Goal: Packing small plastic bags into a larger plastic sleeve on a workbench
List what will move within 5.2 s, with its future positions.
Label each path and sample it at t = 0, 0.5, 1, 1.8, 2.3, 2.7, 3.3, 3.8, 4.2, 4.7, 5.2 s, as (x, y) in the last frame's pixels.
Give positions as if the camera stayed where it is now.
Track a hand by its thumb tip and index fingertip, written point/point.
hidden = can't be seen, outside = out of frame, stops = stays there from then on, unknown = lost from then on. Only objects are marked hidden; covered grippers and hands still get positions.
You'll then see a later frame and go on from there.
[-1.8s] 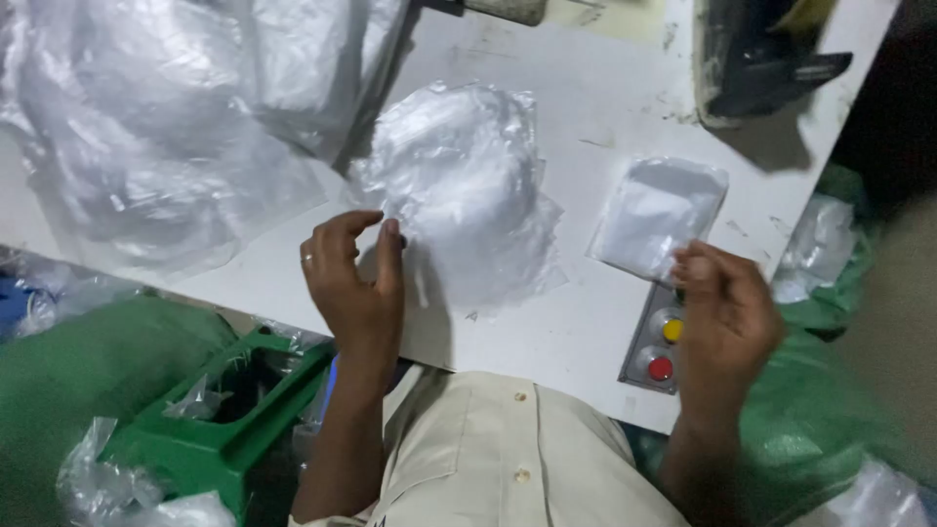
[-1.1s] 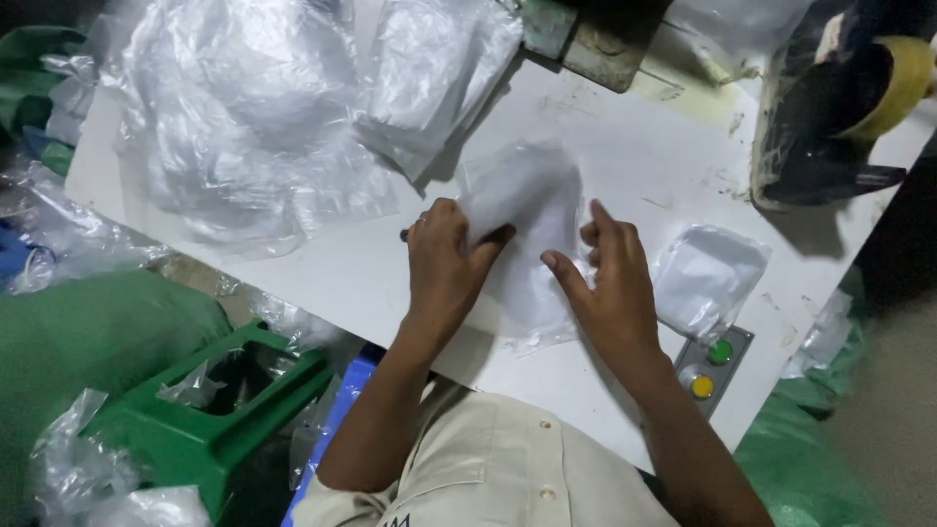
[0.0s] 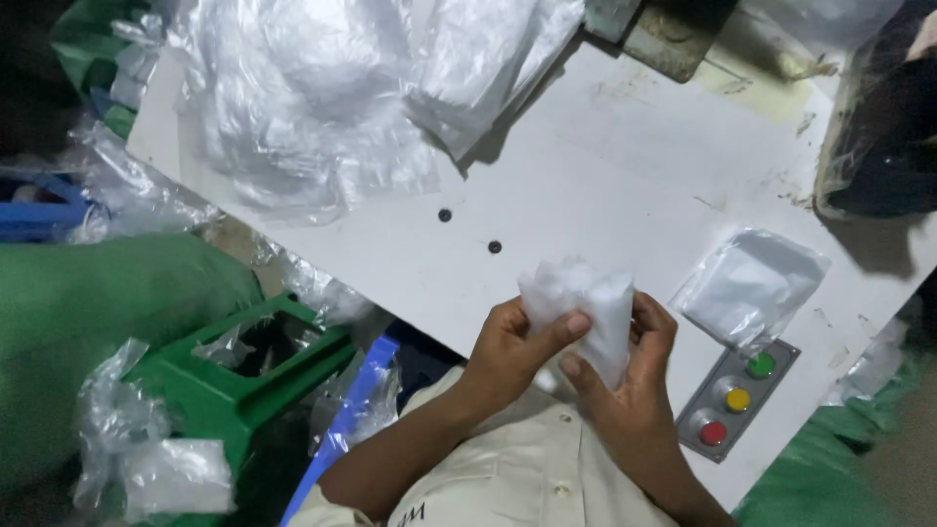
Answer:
bundle of small clear plastic bags: (580, 319) (648, 321) (646, 322) (603, 326) (576, 331) (618, 365) (611, 316) (593, 280) (595, 304) (584, 358) (575, 355)
clear plastic sleeve: hidden (379, 157) (438, 222) (539, 298) (564, 324) (602, 356) (609, 320) (604, 279) (597, 291) (580, 355) (572, 353)
left hand: (581, 321)/(591, 313) (396, 156)/(387, 160) (441, 210)/(449, 205) (546, 316)/(544, 306) (581, 279)/(576, 298) (634, 318)/(620, 309) (645, 337)/(653, 323) (612, 329)/(630, 278) (609, 273)/(601, 228) (601, 338)/(603, 317) (587, 324)/(588, 307)
right hand: (571, 364)/(637, 294) (650, 349)/(664, 302) (632, 338)/(645, 319) (581, 348)/(600, 313) (593, 359)/(587, 305) (631, 328)/(650, 284) (621, 367)/(616, 348) (622, 307)/(650, 288) (586, 343)/(646, 312) (601, 359)/(658, 287) (597, 348)/(638, 291)

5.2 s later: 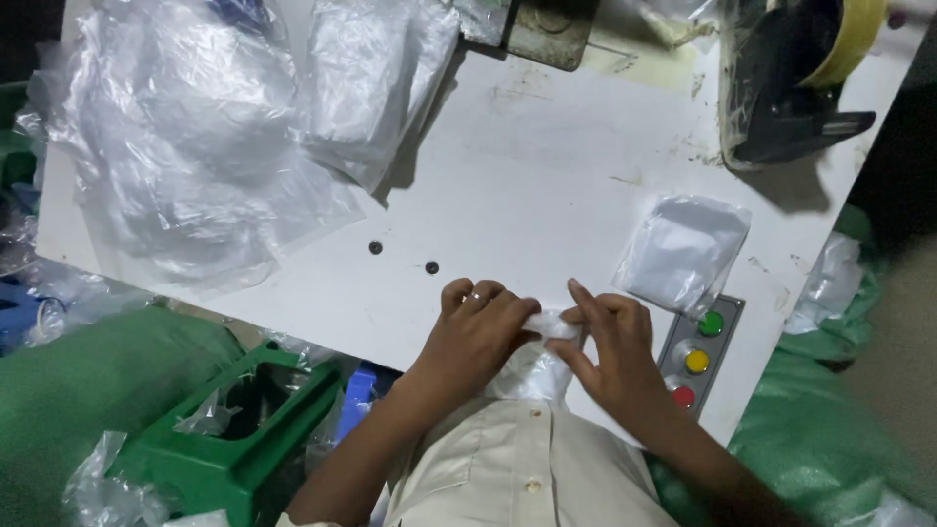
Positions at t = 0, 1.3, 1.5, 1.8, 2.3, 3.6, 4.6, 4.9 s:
bundle of small clear plastic bags: (533, 359) (533, 297) (537, 290) (550, 283) (575, 303) (495, 187) stops
packet of folded plastic bags: (685, 255) (685, 255) (685, 255) (685, 255) (696, 245) (576, 327) (574, 376) (602, 317)
clear plastic sleeve: (533, 356) (528, 289) (532, 283) (543, 280) (566, 297) (490, 190) stops
left hand: (533, 329)/(530, 313) (542, 331)/(539, 337) (557, 331)/(549, 337) (589, 326)/(580, 336) (559, 284)/(540, 276) (567, 306)/(565, 300) (559, 363)/(553, 353) (600, 351)/(594, 357)
right hand: (551, 347)/(572, 287) (837, 149)/(852, 186) (799, 183)/(809, 220) (599, 303)/(605, 330) (635, 287)/(671, 270) (564, 381)/(584, 336) (648, 310)/(649, 285) (825, 70)/(827, 113)

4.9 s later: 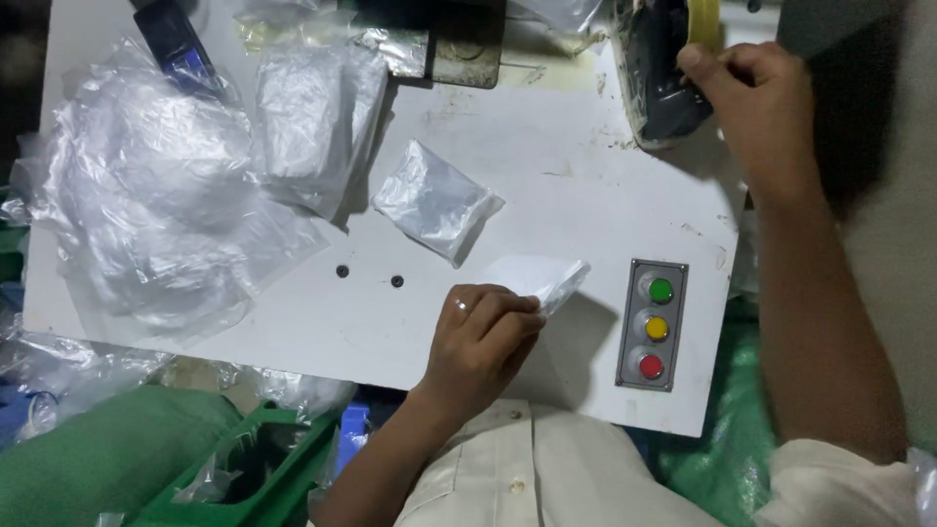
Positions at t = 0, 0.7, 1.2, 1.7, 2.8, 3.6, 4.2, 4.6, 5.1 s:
packet of folded plastic bags: (534, 285) (565, 260) (596, 247) stops
bundle of small clear plastic bags: hidden hidden outside outside (587, 293) (517, 407) (543, 306) (493, 327) (534, 314)
bundle of small clear plastic bags: hidden hidden outside outside (429, 252) stops
left hand: (541, 318)/(535, 322) (575, 293)/(568, 290) outside/(269, 1) outside (484, 275)/(417, 213) (499, 434)/(507, 366) (525, 332)/(541, 301) (494, 329)/(490, 279) (265, 237)/(240, 243)
right hand: (687, 52)/(700, 87) (584, 274)/(583, 289) (591, 60)/(601, 48) outside (599, 340)/(611, 303) (544, 404)/(522, 416) (564, 326)/(596, 301) (554, 363)/(529, 301) (540, 335)/(541, 302)

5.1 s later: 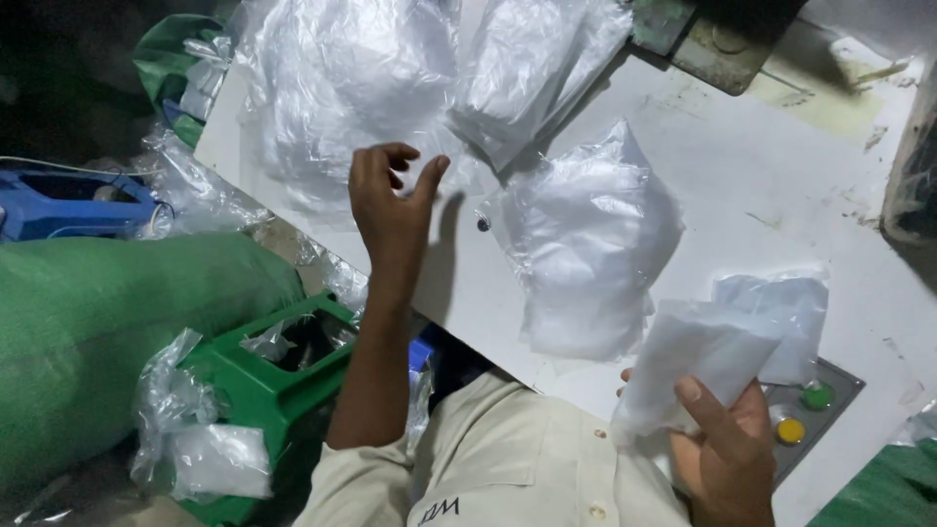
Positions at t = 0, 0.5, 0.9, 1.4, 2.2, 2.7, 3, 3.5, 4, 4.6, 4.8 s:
bundle of small clear plastic bags: (695, 363) (697, 360) (709, 359) (654, 353) (695, 347) (699, 384) (730, 347) (726, 352) (669, 396) (657, 398) (654, 397)
clear plastic sleeve: hidden (435, 168) (445, 166) (604, 333) (681, 349) (690, 384) (726, 353) (723, 341) (662, 393) (652, 395) (650, 395)
left hand: (441, 161)/(416, 157) (435, 156)/(421, 161) (448, 164)/(437, 171) (584, 269)/(579, 303) (718, 372)/(707, 364) (817, 517)/(790, 490) (705, 410)/(746, 374) (700, 323)/(738, 292) (659, 382)/(664, 358) (660, 374)/(652, 357) (656, 373)/(659, 349)
right hand: (684, 385)/(687, 346) (687, 355)/(703, 323) (700, 364)/(733, 333) (639, 356)/(651, 336) (682, 399)/(702, 347) (675, 450)/(674, 412) (769, 403)/(776, 381) (705, 390)/(784, 376) (668, 403)/(706, 354) (669, 391)/(683, 373) (671, 392)/(679, 375)

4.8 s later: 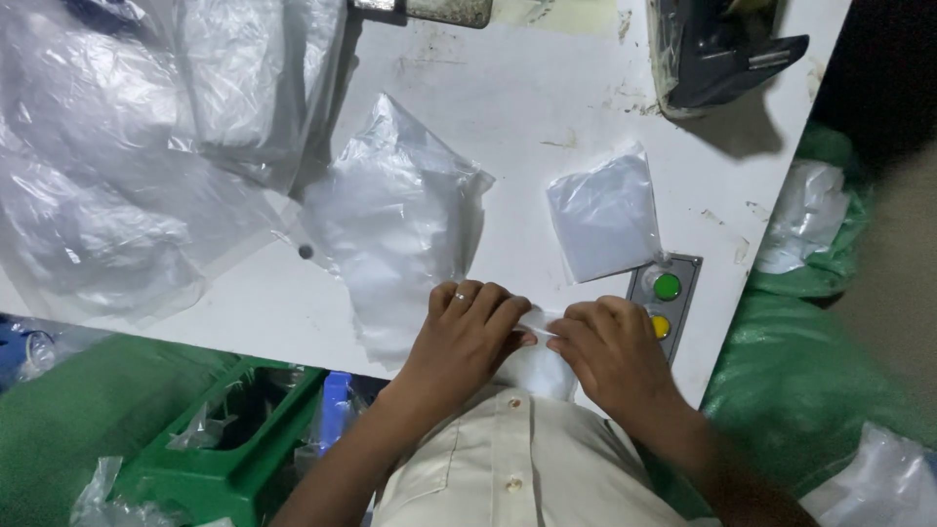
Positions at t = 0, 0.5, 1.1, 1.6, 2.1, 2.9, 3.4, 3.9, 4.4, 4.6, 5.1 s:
bundle of small clear plastic bags: (536, 356) (542, 358) (522, 268) (539, 265) (585, 321) (632, 222) stops
bundle of small clear plastic bags: (395, 246) (395, 246) (395, 246) (395, 246) (395, 246) (397, 279) (451, 251) (472, 391) (488, 327) (517, 311) (545, 306)
clear plastic sleeve: (536, 353) (542, 355) (522, 268) (539, 265) (585, 321) (632, 222) stops
left hand: (527, 335)/(522, 311) (533, 345)/(518, 338) (525, 335)/(524, 337) (567, 328)/(560, 337) (544, 332)/(525, 318) (388, 338)/(364, 308) (444, 322)/(353, 247) (449, 412)/(471, 409) (459, 359)/(463, 349) (402, 313)/(406, 315) (140, 184)/(186, 209)
right hand: (549, 344)/(554, 324) (569, 334)/(568, 307) (807, 26)/(819, 82) (615, 287)/(615, 318) (578, 341)/(586, 308) (418, 291)/(441, 251) (461, 304)/(483, 267) (537, 380)/(553, 307) (470, 380)/(510, 304) (488, 355)/(496, 317) (526, 324)/(539, 278)

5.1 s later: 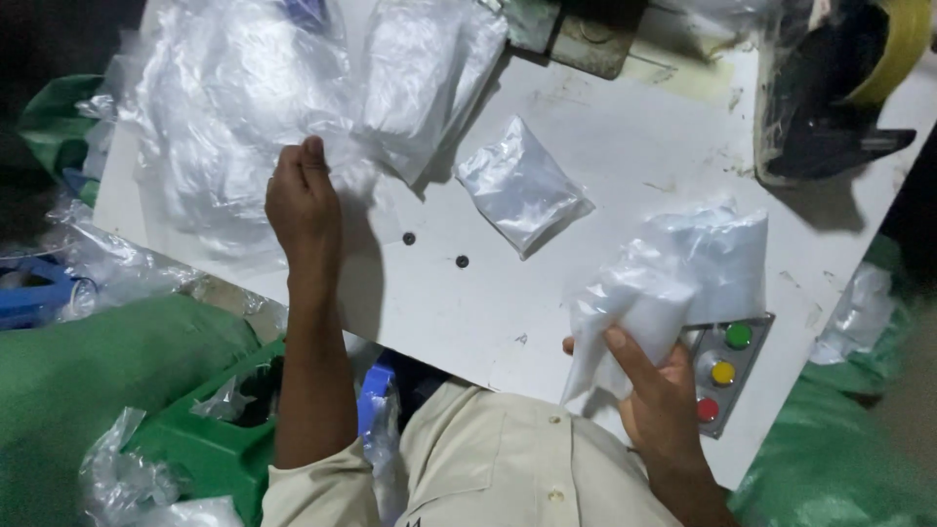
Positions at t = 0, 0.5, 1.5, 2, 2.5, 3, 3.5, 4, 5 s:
bundle of small clear plastic bags: (630, 322) (554, 328) (592, 279) (626, 283) (584, 301) (576, 318) (566, 319) (559, 342) (583, 302)
clear plastic sleeve: (337, 164) (521, 320) (594, 282) (630, 285) (584, 294) (582, 305) (569, 314) (558, 341) (581, 302)
left hand: (308, 142)/(324, 174) (528, 325)/(510, 321) (621, 294)/(610, 291) (620, 321)/(622, 299) (585, 288)/(599, 245) (575, 288)/(571, 283) (568, 294)/(556, 283) (558, 313)/(550, 306) (594, 355)/(579, 364)
right hand: (613, 333)/(624, 297) (541, 350)/(543, 316) (602, 347)/(600, 312) (675, 309)/(683, 290) (613, 297)/(635, 252) (565, 394)/(569, 349) (554, 381)/(560, 329) (580, 331)/(587, 320) (857, 192)/(866, 218)

